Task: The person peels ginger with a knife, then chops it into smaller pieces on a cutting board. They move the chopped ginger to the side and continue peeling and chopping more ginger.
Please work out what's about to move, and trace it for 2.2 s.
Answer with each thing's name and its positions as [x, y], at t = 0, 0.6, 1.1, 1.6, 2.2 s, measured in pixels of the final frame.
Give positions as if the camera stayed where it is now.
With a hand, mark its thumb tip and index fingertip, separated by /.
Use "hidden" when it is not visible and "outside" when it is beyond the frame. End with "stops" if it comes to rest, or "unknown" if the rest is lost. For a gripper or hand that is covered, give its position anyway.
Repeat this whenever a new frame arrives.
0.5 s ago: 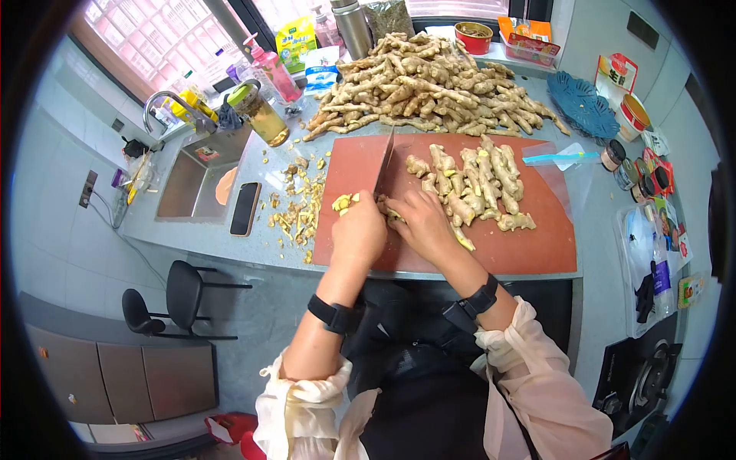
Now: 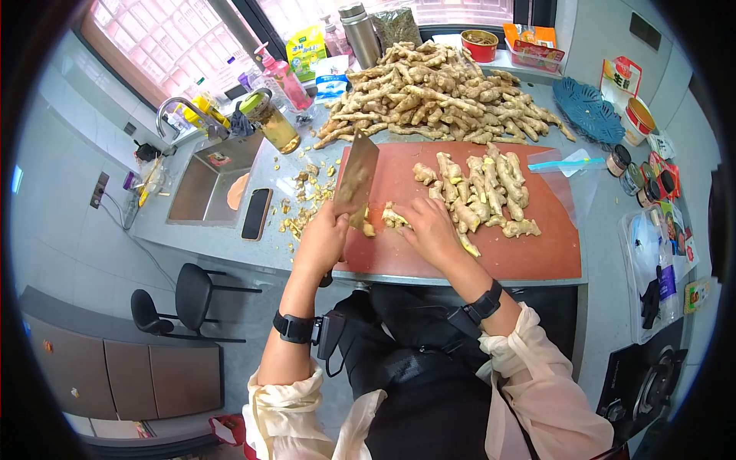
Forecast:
steel cleaver: [357, 178] [373, 183] [381, 182] [390, 177] [370, 197]
left hand: [346, 217]/[344, 216] [359, 224]/[356, 220] [369, 226]/[359, 226] [375, 222]/[369, 216] [357, 240]/[354, 234]

